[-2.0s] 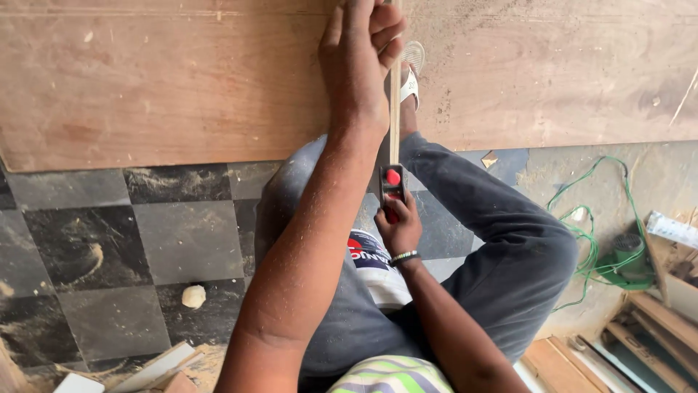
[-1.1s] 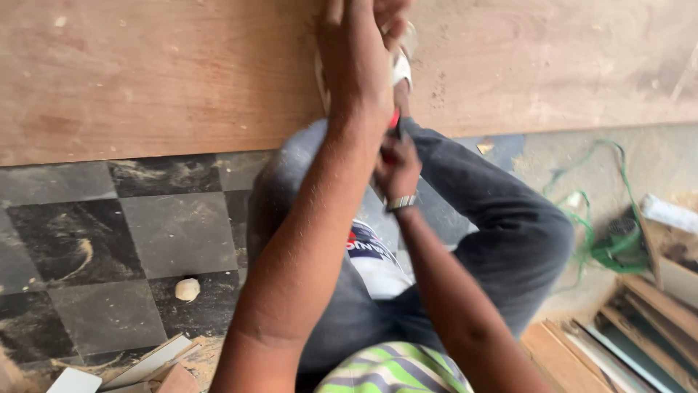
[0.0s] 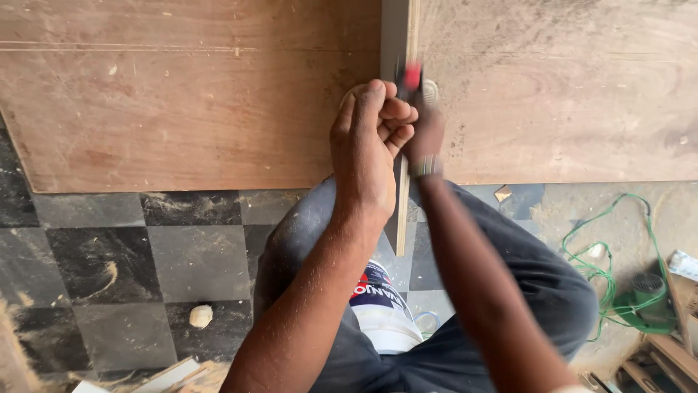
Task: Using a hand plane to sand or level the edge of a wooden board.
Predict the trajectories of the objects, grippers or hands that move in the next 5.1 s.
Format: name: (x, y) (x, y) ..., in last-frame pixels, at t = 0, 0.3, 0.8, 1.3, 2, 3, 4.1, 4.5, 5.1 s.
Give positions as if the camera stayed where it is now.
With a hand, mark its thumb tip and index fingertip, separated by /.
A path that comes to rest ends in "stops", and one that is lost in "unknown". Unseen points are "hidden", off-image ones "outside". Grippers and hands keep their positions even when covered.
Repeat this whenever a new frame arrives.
black hand plane with red knob and handle: (410, 96) (419, 16) (412, 220) (412, 206) (411, 186) (417, 216) (453, 237) stops
grey laminated plywood board: (404, 93) (409, 105) (425, 113) (405, 71) (423, 92) (422, 129) (402, 116) stops
left hand: (372, 84)/(390, 90) (367, 87)/(383, 91) (388, 95)/(405, 97) (362, 75)/(378, 79) (392, 85)/(409, 86) (382, 79)/(399, 80) (399, 222)/(388, 211) (397, 224)/(389, 216) (404, 232)/(389, 216)
right hand: (395, 108)/(403, 96) (405, 39)/(410, 33) (401, 231)/(407, 218) unknown

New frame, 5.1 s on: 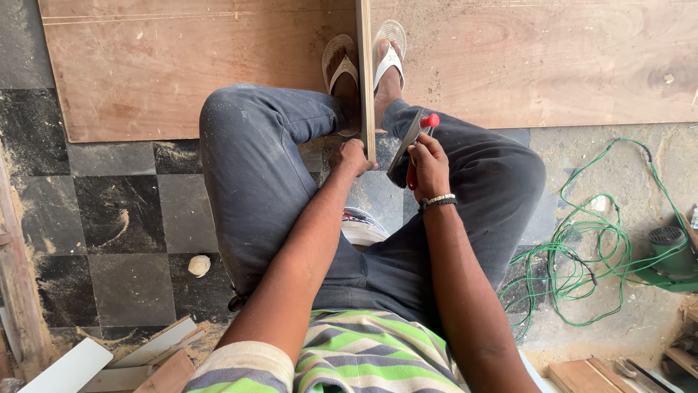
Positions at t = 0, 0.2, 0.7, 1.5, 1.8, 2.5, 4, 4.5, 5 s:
black hand plane with red knob and handle: (410, 146) (410, 146) (403, 152) (391, 141) (392, 139) (392, 179) (385, 170) (411, 29) (470, 174)
grey laminated plywood board: (365, 49) (366, 48) (371, 45) (344, 17) (337, 16) (332, 0) outside outside (376, 36)
left hand: (377, 167)/(364, 155) (378, 155)/(365, 151) (376, 71)/(373, 76) outside/(401, 2) outside/(397, 5) outside outside outside (393, 124)/(377, 128)
right hand: (414, 146)/(411, 133) (413, 146)/(410, 133) (399, 158)/(398, 142) (386, 153)/(389, 144) (386, 152)/(387, 143) (384, 184)/(389, 174) (377, 178)/(379, 165) (408, 37)/(407, 44) (484, 172)/(465, 164)

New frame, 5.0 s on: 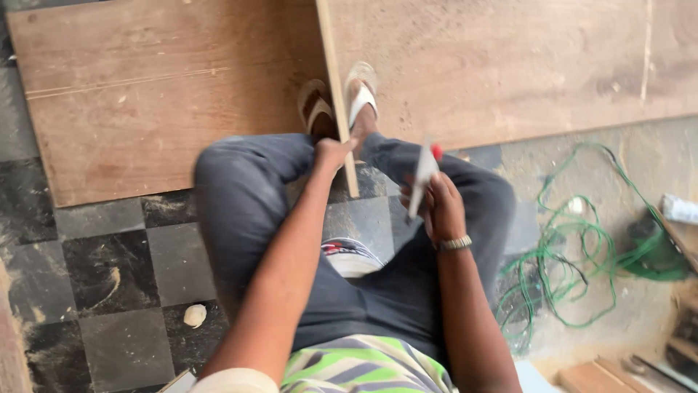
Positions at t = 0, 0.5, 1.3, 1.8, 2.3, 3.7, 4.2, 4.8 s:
black hand plane with red knob and handle: (423, 181) (411, 174) (407, 178) (405, 177) (406, 179) hidden (374, 180) (426, 190)
grey laminated plywood board: (333, 71) (336, 81) (333, 49) (339, 47) (340, 44) (320, 50) (316, 47) (351, 64)
left hand: (357, 145)/(344, 150) (347, 186)/(343, 187) (355, 170)/(345, 172) (354, 166)/(350, 171) (366, 163)/(352, 161) (375, 22)/(371, 26) (366, 19)/(369, 25) (384, 94)/(369, 94)
right hand: (434, 178)/(419, 174) (431, 167)/(402, 163) (419, 174)/(400, 173) (416, 172)/(402, 170) (409, 175)/(405, 170) (357, 148)/(366, 138) (364, 193)/(371, 182) (419, 195)/(423, 186)

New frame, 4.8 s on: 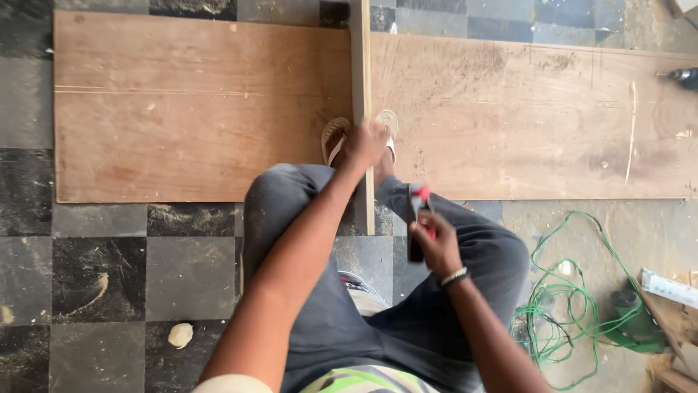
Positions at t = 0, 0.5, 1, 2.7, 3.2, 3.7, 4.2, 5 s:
black hand plane with red knob and handle: (419, 221) (436, 219) (441, 218) (449, 216) (445, 214) (445, 218) (446, 224) (450, 224)
grey laminated plywood board: (363, 98) (373, 109) (372, 104) hidden (321, 1) (333, 35) (367, 98) hidden
left hand: (389, 129)/(375, 127) (380, 243)/(362, 222) (377, 225)/(357, 217) unknown
right hand: (412, 224)/(416, 216) (437, 214)/(435, 210) (444, 211)/(441, 207) (455, 208)/(452, 203) (452, 208)/(445, 203) (455, 212)/(447, 207) (454, 219)/(446, 214) (466, 218)/(450, 209)

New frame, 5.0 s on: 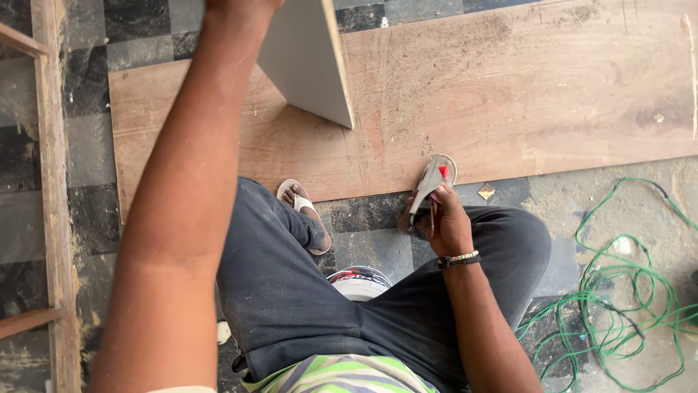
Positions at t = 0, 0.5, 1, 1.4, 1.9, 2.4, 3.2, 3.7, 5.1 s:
black hand plane with red knob and handle: (426, 196) (424, 194) (417, 188) (408, 183) (419, 188) (411, 192) (406, 191) (411, 195) (418, 196)
grey laminated plywood board: hidden hidden hidden (252, 12) (265, 34) (331, 97) (278, 112) (331, 158) (323, 101)
right hand: (440, 187)/(427, 182) (438, 189)/(415, 188) (431, 182)/(413, 185) (421, 180)/(400, 184) (435, 185)/(409, 184) (429, 187)/(405, 184) (417, 188)/(409, 189) (421, 193)/(413, 188) (432, 192)/(415, 189)

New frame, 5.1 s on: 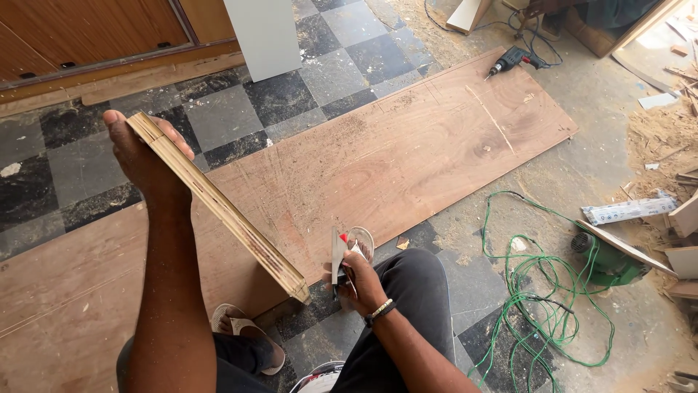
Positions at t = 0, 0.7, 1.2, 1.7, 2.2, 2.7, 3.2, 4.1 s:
black hand plane with red knob and handle: (339, 261) (354, 256) (382, 256) (299, 259) (266, 280) (215, 255) (215, 249) (233, 277)
grey laminated plywood board: (224, 213) (213, 223) (237, 229) (245, 257) (240, 270) (208, 266) (210, 262) (212, 286)
left hand: (101, 126)/(168, 136) (80, 128)/(154, 139) (87, 128)/(152, 134) (87, 172)/(161, 187) (77, 207)/(148, 191) (27, 203)/(113, 207) (31, 199)/(113, 204) (3, 271)/(81, 264)
right hand: (348, 253)/(335, 257) (370, 248)/(346, 246) (389, 278)/(379, 243) (310, 316)/(295, 263) (283, 334)/(271, 287) (224, 305)/(223, 256) (231, 299)/(219, 249) (266, 315)/(239, 275)

